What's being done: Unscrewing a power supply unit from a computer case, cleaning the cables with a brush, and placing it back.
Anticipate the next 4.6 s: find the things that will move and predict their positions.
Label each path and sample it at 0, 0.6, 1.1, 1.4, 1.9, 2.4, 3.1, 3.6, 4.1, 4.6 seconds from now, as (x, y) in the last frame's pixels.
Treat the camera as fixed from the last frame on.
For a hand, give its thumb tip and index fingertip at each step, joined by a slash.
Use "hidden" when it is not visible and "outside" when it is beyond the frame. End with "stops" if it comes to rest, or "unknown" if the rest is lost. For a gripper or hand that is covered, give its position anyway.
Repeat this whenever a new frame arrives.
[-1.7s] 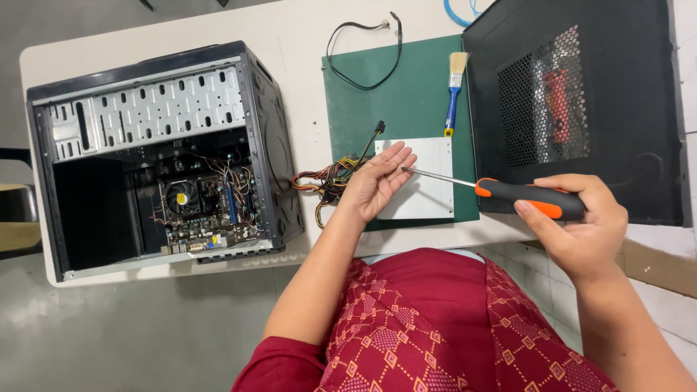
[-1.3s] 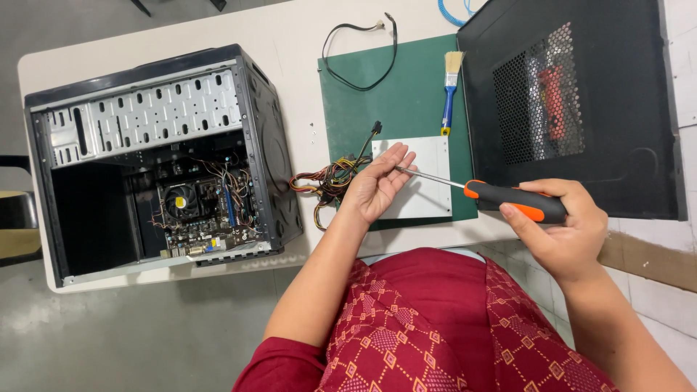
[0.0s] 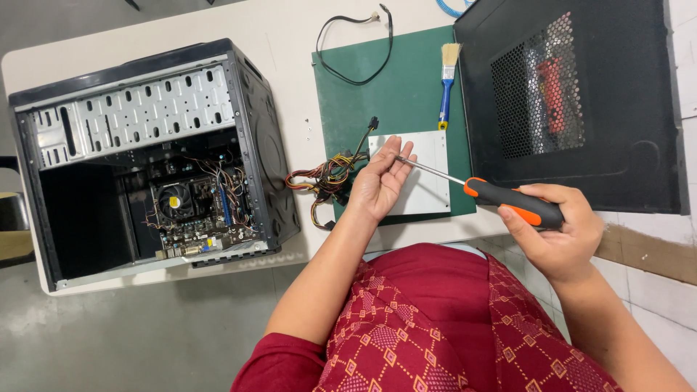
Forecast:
black and orange screwdriver: (484, 192) (494, 193) (496, 195) (501, 200) (502, 199) (501, 198) (553, 212) (523, 226) (513, 222) (499, 221)
small screw: (396, 157) (402, 158) (406, 160) (407, 167) (408, 166) (411, 163) (447, 181) (455, 207) (450, 206) hidden
left hand: (393, 155)/(394, 140) (395, 152)/(403, 143) (402, 156)/(413, 153) (403, 163)/(415, 163) (404, 161)/(418, 160) (405, 159)/(418, 156) (383, 158)/(389, 175) (392, 168)/(391, 189) (393, 169)/(392, 190) (470, 210)/(469, 203)
right hand: (506, 207)/(530, 191) (516, 210)/(543, 194) (522, 212)/(549, 196) (526, 216)/(554, 199) (526, 216)/(553, 198) (528, 214)/(553, 198) (585, 219)/(612, 209) (536, 224)/(557, 217) (521, 222)/(541, 216) (495, 221)/(512, 212)

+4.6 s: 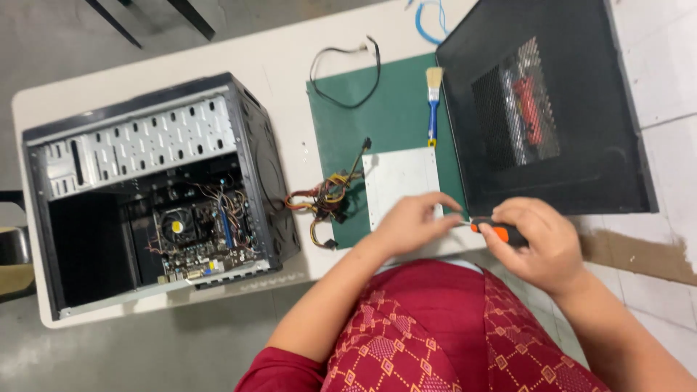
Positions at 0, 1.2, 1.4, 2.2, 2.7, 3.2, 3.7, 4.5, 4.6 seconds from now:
black and orange screwdriver: (487, 228) (473, 219) (475, 213) (463, 218) (471, 225) (476, 229) (476, 218) (485, 214) (485, 221)
left hand: (461, 219)/(459, 213) (476, 229)/(480, 210) (480, 232)/(479, 203) (467, 223)/(469, 214) (470, 232)/(475, 221) (467, 233)/(477, 224) (480, 232)/(471, 219) (483, 225)/(477, 218) (485, 228)/(492, 209)
right hand: (483, 228)/(498, 219) (491, 242)/(460, 204) (472, 227)/(492, 205) (465, 244)/(450, 196) (498, 242)/(452, 203) (493, 241)/(472, 226) (490, 226)/(488, 217) (480, 218)/(513, 215) (497, 243)/(494, 210)

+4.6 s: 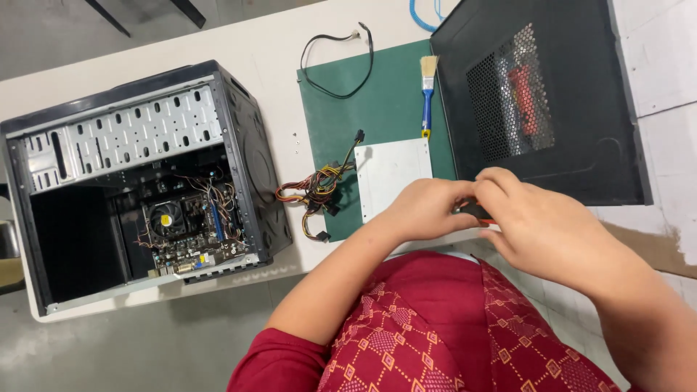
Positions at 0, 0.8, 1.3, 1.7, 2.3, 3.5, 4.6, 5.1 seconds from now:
black and orange screwdriver: (477, 213) (468, 214) (465, 201) (467, 201) (479, 212) (483, 212) (476, 207) (475, 210)
left hand: (478, 221)/(485, 201) (472, 223)/(456, 209) (474, 215)/(467, 197) (468, 215)/(463, 195) (375, 175)/(388, 156) (387, 190)/(398, 190) (392, 193)/(397, 198) (388, 191)/(387, 192)
right hand: (490, 235)/(486, 202) (493, 224)/(481, 224) (459, 219)/(482, 189) (467, 208)/(491, 194) (478, 213)/(529, 221) (489, 212)/(533, 222) (509, 212)/(491, 202) (506, 221)/(478, 210)

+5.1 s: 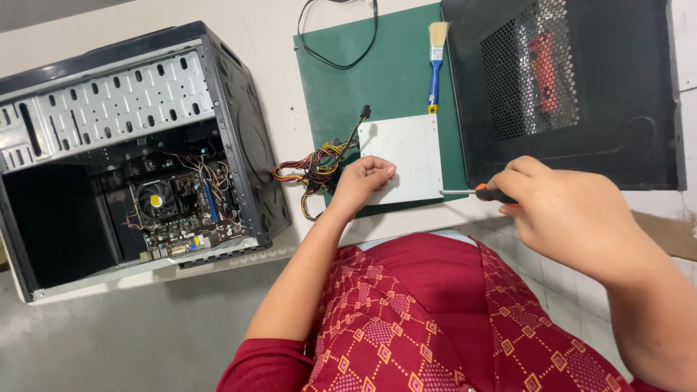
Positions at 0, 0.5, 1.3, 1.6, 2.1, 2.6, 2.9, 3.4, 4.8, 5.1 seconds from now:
black and orange screwdriver: (490, 193) (496, 199) (476, 194) (473, 192) (471, 199) (472, 192) (474, 198) (481, 200) (404, 189) (400, 189)
left hand: (393, 170)/(393, 171) (388, 166)/(394, 165) (379, 161)/(384, 161) (378, 160)/(382, 159) (383, 165)/(387, 167) (376, 160)/(383, 152) (377, 169)/(381, 164) (377, 172)/(385, 173) (382, 202)/(388, 192) (380, 198)/(386, 190)
right hand: (523, 204)/(493, 193) (504, 200)/(537, 202) (502, 205)/(504, 192) (499, 205)/(502, 190) (498, 211)/(500, 200) (500, 207)/(504, 192) (505, 212)/(509, 198) (513, 213)/(518, 199) (404, 186)/(410, 170) (397, 189)/(404, 172)

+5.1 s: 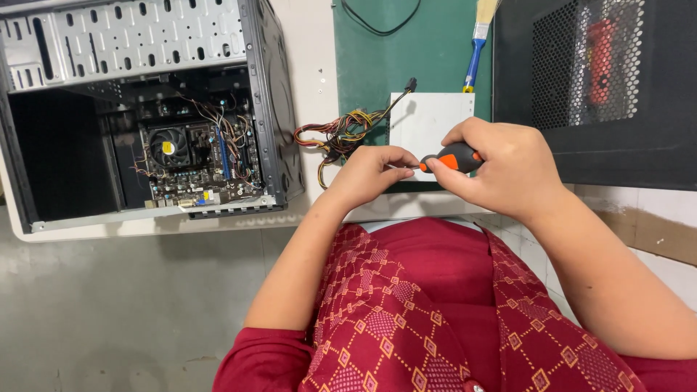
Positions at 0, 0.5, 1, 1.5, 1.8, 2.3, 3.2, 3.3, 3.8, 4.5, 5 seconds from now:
black and orange screwdriver: (442, 161) (411, 169) (405, 173) (402, 169) (409, 170) (406, 173) (396, 165) (401, 165) (419, 166) (410, 167) (410, 169)
small screw: hidden (388, 173) (369, 176) (369, 174) (371, 172) (370, 171) (368, 166) stops
left hand: (411, 172)/(418, 164) (396, 177)/(389, 169) (400, 177)/(388, 183) (396, 176)/(372, 186) (396, 177)/(380, 185) (395, 178)/(387, 176) stops
right hand: (438, 161)/(449, 144) (435, 183)/(416, 159) (408, 186)/(445, 174) (428, 185)/(414, 165) (417, 182)/(436, 171) (409, 183)/(441, 183) (409, 182)/(410, 167) (421, 174)/(420, 167) (436, 195)/(440, 140) (417, 162)/(459, 167) (440, 186)/(426, 148)

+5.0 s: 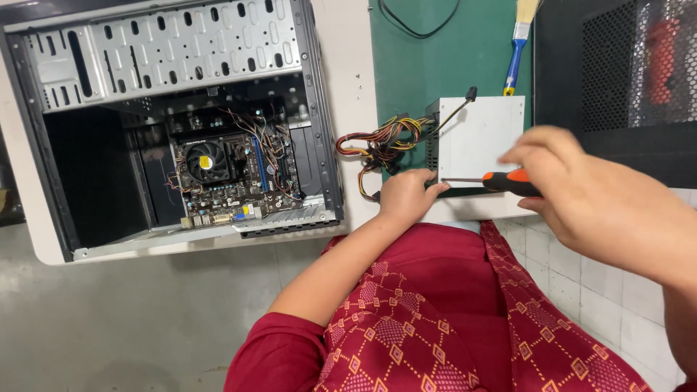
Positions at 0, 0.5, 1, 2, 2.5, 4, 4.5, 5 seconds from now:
left hand: (447, 185)/(434, 176) (446, 185)/(433, 176) (446, 185)/(433, 177) (445, 186)/(432, 177) (446, 185)/(432, 178) (475, 185)/(468, 170) (473, 186)/(470, 184) (469, 178)/(467, 180)
right hand: (532, 199)/(515, 159) (505, 176)/(541, 176) (508, 198)/(526, 159) (498, 196)/(521, 172) (490, 186)/(552, 186) (502, 162)/(556, 180) (511, 195)/(522, 167) (495, 192)/(528, 151)

